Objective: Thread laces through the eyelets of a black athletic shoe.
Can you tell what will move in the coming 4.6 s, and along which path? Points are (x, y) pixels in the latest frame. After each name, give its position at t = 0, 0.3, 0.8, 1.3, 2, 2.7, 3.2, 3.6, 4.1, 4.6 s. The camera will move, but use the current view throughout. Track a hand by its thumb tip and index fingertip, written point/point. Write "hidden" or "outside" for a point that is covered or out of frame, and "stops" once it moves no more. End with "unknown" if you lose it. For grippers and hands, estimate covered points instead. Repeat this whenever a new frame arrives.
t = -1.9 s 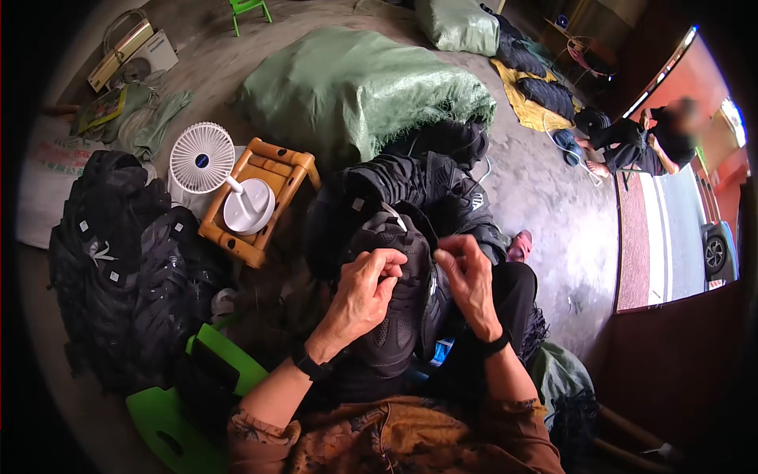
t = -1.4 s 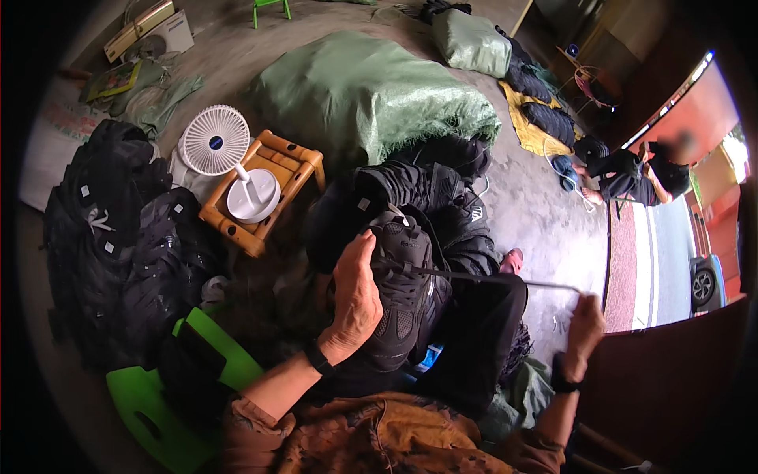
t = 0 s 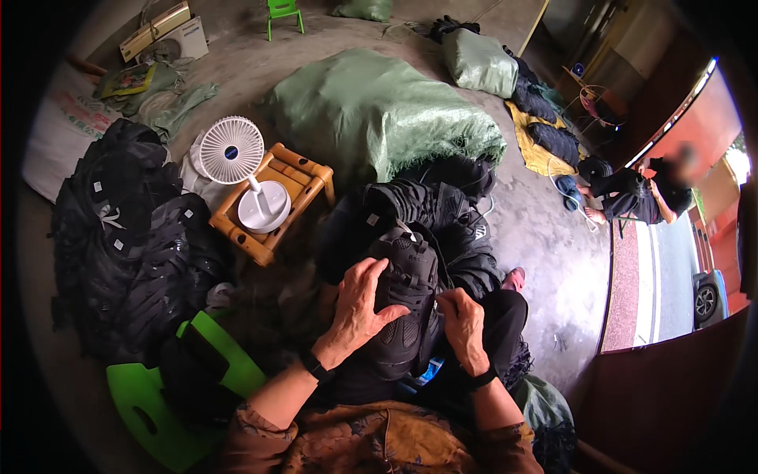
black shoelace: (434, 296) (442, 291) (452, 293) (490, 300) (427, 281) (432, 298) (436, 304) (419, 286) stops
left hand: (407, 310)/(385, 259) (408, 308)/(386, 259) (409, 309)/(388, 260) (396, 289)/(385, 262) (377, 266)/(373, 261) (239, 232)/(247, 226) (161, 247)/(160, 234) (371, 269)/(376, 266) (371, 275)/(371, 264) (378, 268)/(377, 265)
right hand: (436, 304)/(443, 297) (461, 290)/(465, 280) (505, 287)/(500, 277) (587, 316)/(586, 307) (470, 278)/(458, 277) (578, 357)/(578, 350) (544, 319)/(540, 320) (439, 290)/(441, 289) (434, 284)/(439, 283) (438, 284)/(439, 290)

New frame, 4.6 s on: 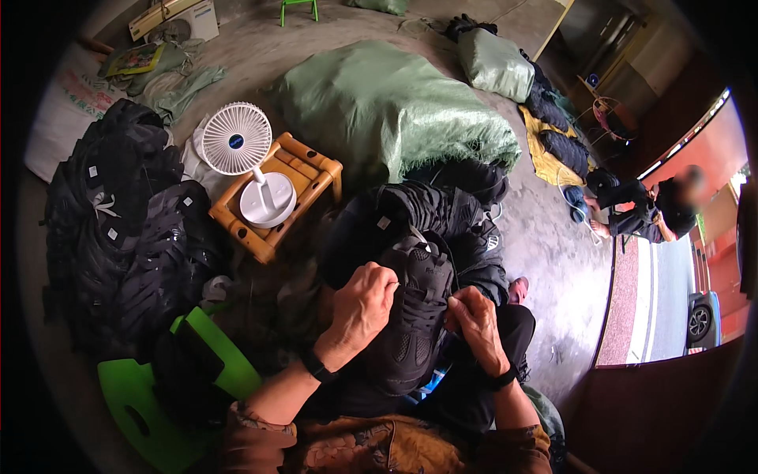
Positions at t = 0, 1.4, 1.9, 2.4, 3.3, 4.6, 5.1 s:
black athletic shoe: (410, 315) (398, 321) (396, 323) (396, 321) (410, 322) stops
black shoelace: (429, 303) (417, 318) (418, 312) (437, 291) (538, 310) (579, 326) (484, 332)
left hand: (391, 281)/(391, 278) (373, 308)/(373, 307) (393, 298)/(400, 291) (424, 314)/(435, 306) (432, 327)/(456, 290) (437, 318)/(463, 277) (424, 318)/(448, 276)
right hand: (451, 300)/(451, 305) (435, 334)/(438, 315) (442, 303)/(440, 309) (443, 286)/(439, 289) (649, 303)/(645, 300) (698, 328)/(701, 311) (566, 328)/(561, 328)

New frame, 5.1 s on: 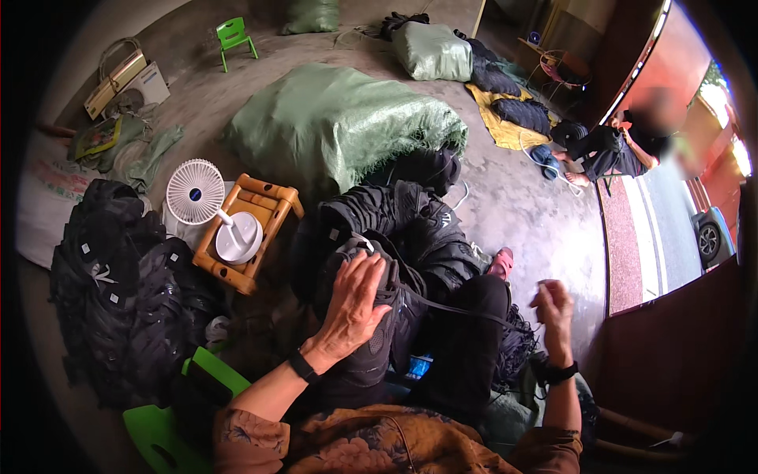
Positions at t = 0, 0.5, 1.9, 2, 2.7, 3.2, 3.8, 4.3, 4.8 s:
black shoelace: (456, 309) (387, 289) (390, 269) (441, 243) (446, 256) (447, 254) (529, 229) (406, 286) (374, 279)
left hand: (381, 307)/(382, 262) (345, 291)/(361, 263) (349, 301)/(351, 269) (351, 313)/(351, 270) (348, 284)/(347, 276) (358, 285)/(342, 283) (396, 272)/(402, 248) (219, 201)/(225, 194) (196, 214)/(203, 202)
right hand: (542, 285)/(537, 286) (400, 288)/(391, 276) (412, 264)/(412, 257) (498, 223)/(495, 214) (551, 215)/(546, 216) (563, 203)/(555, 203) unknown

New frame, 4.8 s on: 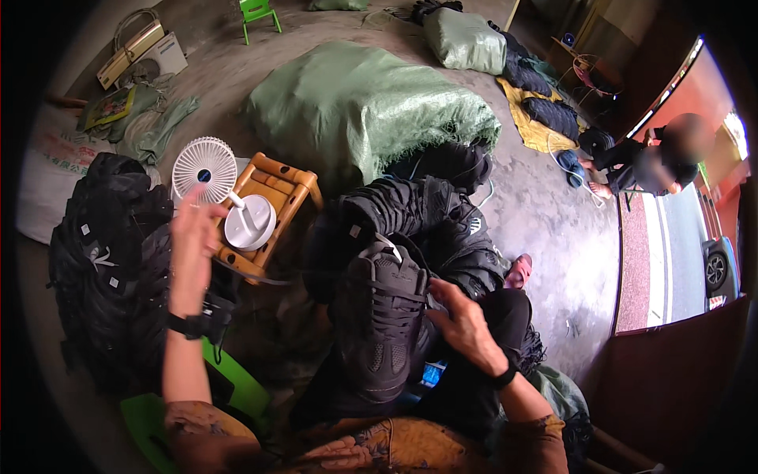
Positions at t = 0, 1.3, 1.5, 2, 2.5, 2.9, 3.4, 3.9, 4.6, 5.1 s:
black athletic shoe: (384, 321) (384, 328) (385, 325) (384, 325) (384, 327) (383, 327) (382, 324) (383, 326) (403, 325) (385, 322)
black shoelace: (397, 293) (466, 329) (468, 332) (407, 309) (394, 306) (393, 304) (392, 306) (420, 287) (556, 234) (476, 282)
left hand: (200, 206)/(207, 192) (366, 296)/(368, 294) (361, 289)/(362, 287) (354, 297)/(357, 287) (356, 302)/(356, 294) (360, 300)/(363, 292) (367, 297)/(364, 289) (407, 311)/(410, 302) (423, 308)/(437, 291) (369, 291)/(383, 271)
right hand: (434, 310)/(436, 283) (566, 357)/(568, 346) (566, 357)/(570, 347) (447, 307)/(444, 301) (423, 302)/(424, 306) (422, 299)/(425, 294) (425, 309)/(425, 293) (419, 289)/(418, 296) (621, 173)/(616, 174) (569, 246)/(560, 251)

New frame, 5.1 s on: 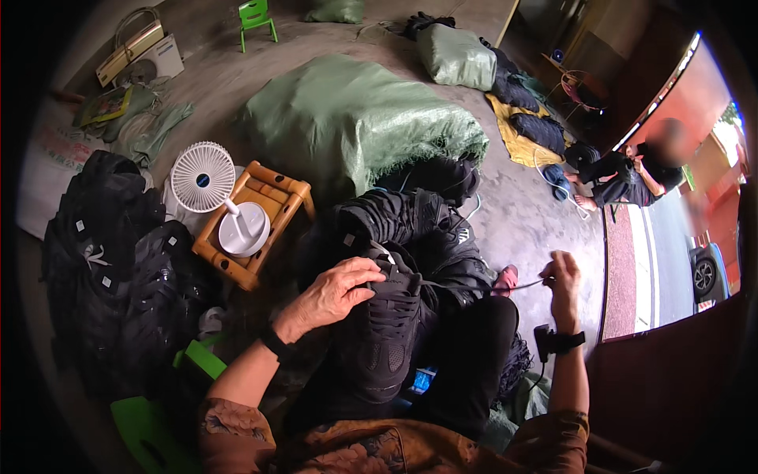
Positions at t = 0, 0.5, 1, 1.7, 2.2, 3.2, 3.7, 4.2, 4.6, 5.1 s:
black shoelace: (468, 288) (364, 287) (362, 289) (495, 248) (478, 260) (392, 287) (364, 268) (363, 277) (371, 286) (373, 287)
left hand: (367, 293)/(381, 274) (355, 298)/(358, 278) (356, 300)/(354, 283) (369, 293)/(369, 287) (350, 278)/(366, 267) (223, 221)/(227, 209) (352, 281)/(350, 269) (346, 287)/(345, 274) (354, 290)/(350, 288) (358, 290)/(354, 294)
right hand: (557, 253)/(548, 258) (372, 290)/(370, 285) (381, 287)/(379, 281) (603, 216)/(595, 210) (629, 210)/(622, 211) (551, 253)/(547, 248) (387, 267)/(383, 261) (381, 283)/(377, 278) (387, 286)/(382, 280) (387, 288)/(382, 281)

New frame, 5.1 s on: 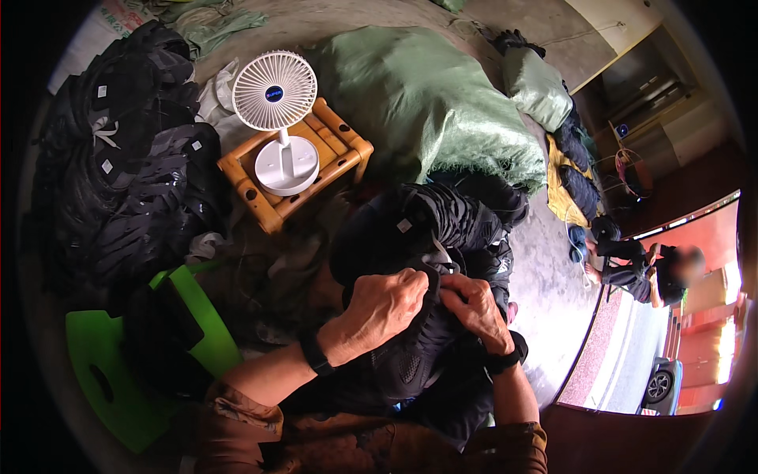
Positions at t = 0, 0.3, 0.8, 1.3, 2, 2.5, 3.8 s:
black shoelace: (431, 290) (433, 292) (432, 279) (425, 283) (478, 285) (465, 330) (446, 321)
left hand: (418, 288)/(416, 293) (421, 292)/(419, 296) (428, 286)/(438, 266) (418, 291)/(424, 275) (421, 291)/(433, 271) (402, 289)/(423, 284) (449, 278)/(465, 278)
right hand: (442, 295)/(437, 285) (440, 296)/(436, 285) (436, 295)/(434, 286) (436, 298)/(430, 284) (539, 298)/(535, 297) (537, 383)/(538, 366) (463, 322)/(459, 322)

